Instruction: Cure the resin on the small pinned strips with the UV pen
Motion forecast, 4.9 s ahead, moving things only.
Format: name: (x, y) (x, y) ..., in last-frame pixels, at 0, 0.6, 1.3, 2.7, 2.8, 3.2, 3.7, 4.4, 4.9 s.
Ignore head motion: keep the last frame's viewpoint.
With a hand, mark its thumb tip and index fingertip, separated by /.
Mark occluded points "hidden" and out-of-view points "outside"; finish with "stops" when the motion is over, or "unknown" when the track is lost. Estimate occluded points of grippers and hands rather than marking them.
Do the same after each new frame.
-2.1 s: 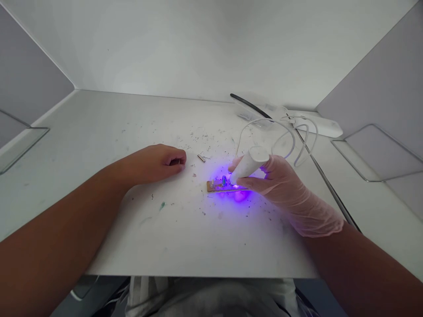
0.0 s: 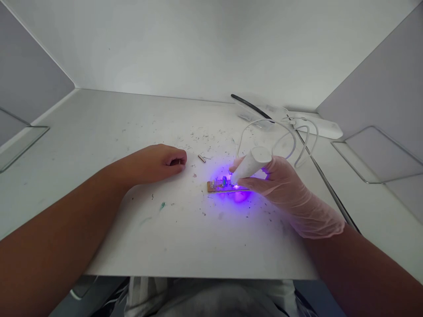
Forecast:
left hand: (177, 170)/(171, 171) (177, 168)/(171, 171) (193, 187)/(202, 192) (196, 192)/(214, 190) (196, 191)/(213, 190) (196, 190)/(210, 191) (196, 192)/(212, 192) (194, 182)/(197, 186) (194, 179)/(195, 183)

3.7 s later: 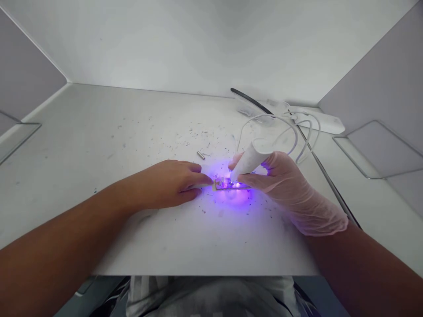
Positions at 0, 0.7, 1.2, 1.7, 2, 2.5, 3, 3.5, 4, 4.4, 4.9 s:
left hand: (195, 189)/(212, 189) (193, 180)/(196, 183) (192, 177)/(194, 181) (192, 176)/(193, 181) stops

